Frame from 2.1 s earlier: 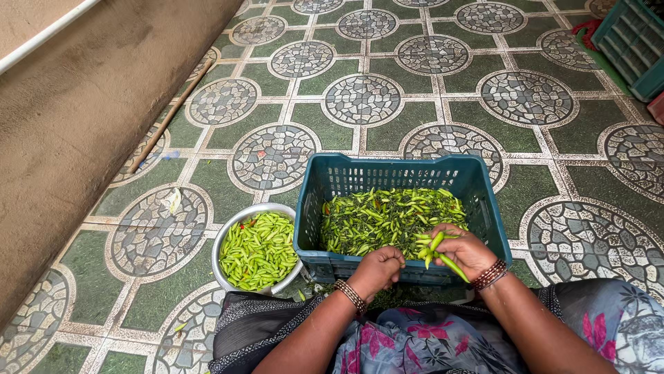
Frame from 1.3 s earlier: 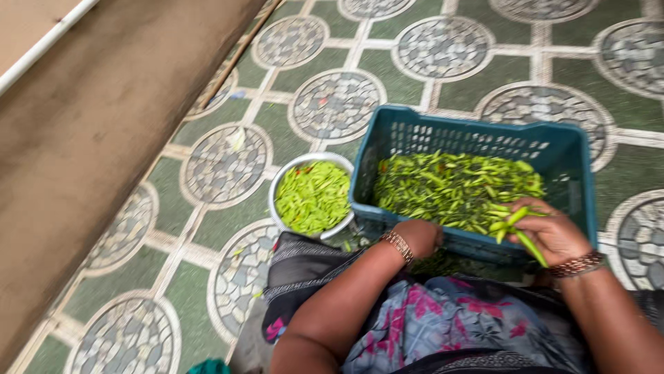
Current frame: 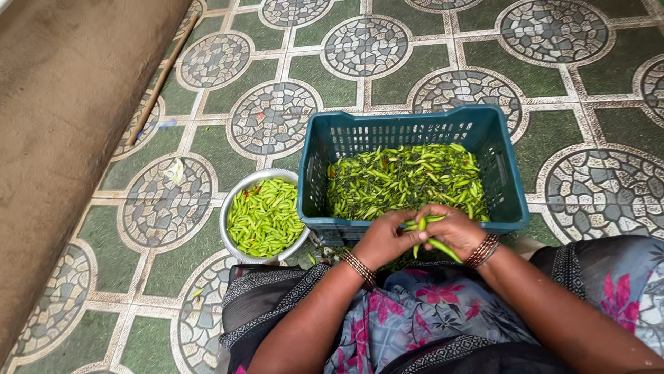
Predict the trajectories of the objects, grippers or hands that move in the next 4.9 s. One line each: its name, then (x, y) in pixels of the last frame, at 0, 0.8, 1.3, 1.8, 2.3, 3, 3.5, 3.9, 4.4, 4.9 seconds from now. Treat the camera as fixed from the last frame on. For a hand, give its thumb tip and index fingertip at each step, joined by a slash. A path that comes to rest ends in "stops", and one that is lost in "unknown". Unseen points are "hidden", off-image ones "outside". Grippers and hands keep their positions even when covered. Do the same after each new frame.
left hand: (424, 237)/(415, 214) (401, 219)/(401, 222) (399, 215)/(399, 211) (406, 226)/(402, 227) (403, 219)/(399, 217) (405, 217)/(402, 217) (403, 215)/(405, 217) (407, 215)/(407, 220) (402, 242)/(399, 244) (402, 223)/(394, 222)
right hand: (422, 230)/(420, 220) (418, 225)/(411, 217) (420, 224)/(414, 219) (419, 220)/(413, 218) (412, 231)/(407, 233) (412, 233)/(410, 235) (413, 232)/(410, 222) (418, 222)/(418, 215) (420, 232)/(415, 230) (415, 230)/(415, 233)

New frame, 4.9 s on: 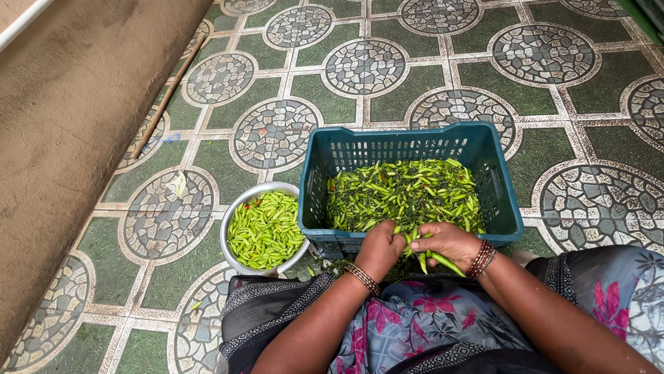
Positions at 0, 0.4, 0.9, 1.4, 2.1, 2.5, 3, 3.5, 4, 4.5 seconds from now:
left hand: (400, 235)/(393, 235) (404, 235)/(401, 228) (409, 239)/(403, 235) (387, 240)/(385, 231) (380, 240)/(389, 225) (385, 224)/(389, 219) (390, 227)/(397, 221) (388, 230)/(394, 231) (394, 230)/(392, 228) (397, 231)/(391, 233)
right hand: (413, 243)/(414, 246) (415, 241)/(412, 242) (412, 238)/(409, 237) (418, 233)/(415, 230) (415, 236)/(413, 236) (415, 234)/(412, 234) (415, 231)/(412, 231) (414, 231)/(412, 232) (412, 235)/(409, 236) (409, 251)/(407, 247)

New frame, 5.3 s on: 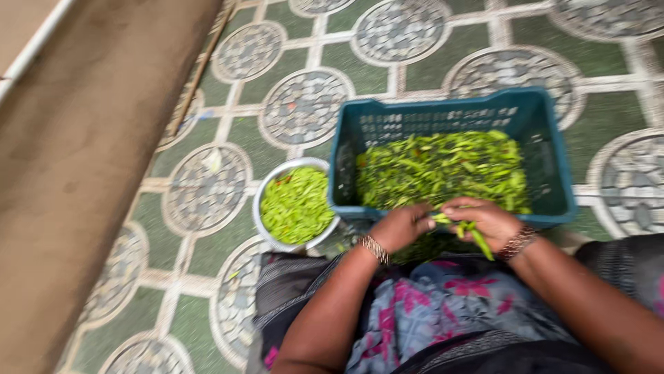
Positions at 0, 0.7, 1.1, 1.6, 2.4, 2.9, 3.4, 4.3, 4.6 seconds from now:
bunch of green chilies: (461, 226) (455, 220) (453, 226) (463, 234) (454, 232) (440, 237) (460, 230) (465, 246) (473, 223)
left hand: (436, 223)/(433, 207) (425, 205)/(428, 201) (431, 206)/(435, 203) (414, 193)/(415, 189) (430, 205)/(430, 210) (429, 205)/(432, 210) (446, 229)/(442, 231) (404, 192)/(406, 189) (430, 201)/(429, 213)
right hand: (451, 212)/(446, 211) (448, 209)/(447, 211) (443, 217)/(444, 219) (448, 233)/(437, 219) (438, 223)/(443, 223) (433, 235)/(430, 231) (446, 208)/(443, 207) (439, 234)/(428, 224) (458, 194)/(441, 194)

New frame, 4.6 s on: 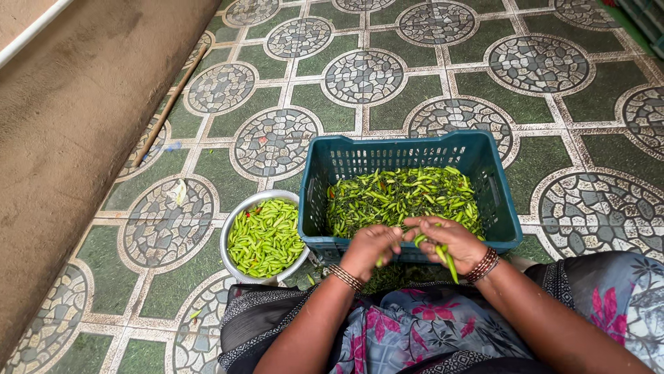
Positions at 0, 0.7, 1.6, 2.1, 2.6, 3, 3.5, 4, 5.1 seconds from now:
left hand: (396, 231)/(395, 243) (409, 238)/(411, 242) (419, 255)/(406, 248) (414, 250)/(410, 254) (409, 246)/(409, 249) (401, 227)/(402, 234) (392, 231)/(394, 232) (393, 237)/(385, 238) (380, 220)/(378, 224)
right hand: (421, 224)/(406, 224) (412, 232)/(404, 230) (420, 226)/(413, 234) (423, 228)/(418, 234) (421, 223)/(417, 232) (422, 218)/(420, 223) (432, 210)/(430, 213) (411, 231)/(407, 241) (423, 223)/(400, 240)

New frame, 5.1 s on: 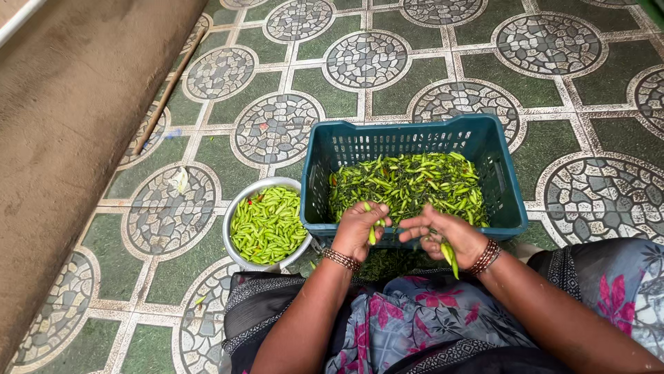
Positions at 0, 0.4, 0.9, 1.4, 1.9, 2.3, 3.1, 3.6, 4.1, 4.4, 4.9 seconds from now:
bunch of green chilies: (444, 249) (432, 247) (430, 245) (410, 231) (416, 242) (429, 244) (424, 246) (419, 245) (411, 239) (409, 223) (359, 191)
left hand: (383, 206)/(381, 210) (424, 243)/(420, 250) (419, 245)/(413, 253) (411, 240)/(398, 244) (413, 252)/(403, 248) (411, 242)/(401, 238) (428, 236)/(431, 241) (424, 234)/(426, 238) (420, 230)/(419, 233) (415, 228)/(407, 223) (368, 191)/(361, 189)
right hand: (426, 209)/(403, 226) (437, 200)/(415, 205) (419, 215)/(413, 224) (415, 231)/(420, 233) (417, 236)/(414, 236) (421, 231)/(422, 239) (438, 201)/(428, 195) (439, 199)/(434, 196) (448, 192)/(442, 196) (422, 216)/(425, 226) (424, 222)/(425, 226)

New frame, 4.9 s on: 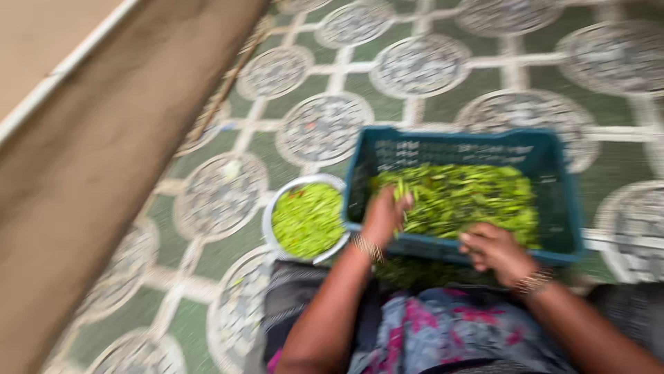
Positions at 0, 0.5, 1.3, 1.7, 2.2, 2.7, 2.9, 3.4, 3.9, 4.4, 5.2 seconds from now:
bunch of green chilies: hidden hidden hidden hidden hidden (508, 212) (526, 202) (483, 235) (473, 246) stops
left hand: (410, 198)/(403, 195) (306, 183)/(285, 170) (418, 287)/(396, 264) (429, 354)/(434, 330) (424, 361)/(445, 337) (438, 343)/(447, 329) (455, 289)/(445, 277) (468, 242)/(467, 237) (459, 248)/(457, 243) (452, 246)/(444, 247) (432, 231)/(436, 234)
right hand: (465, 236)/(465, 241) (449, 273)/(452, 274) (505, 235)/(495, 223) (483, 255)/(486, 239) (471, 254)/(442, 249) (497, 218)/(496, 209) (514, 194)/(516, 186) (492, 239)/(492, 228) (478, 248)/(479, 240) (470, 248)/(473, 240) (471, 250)/(474, 241)

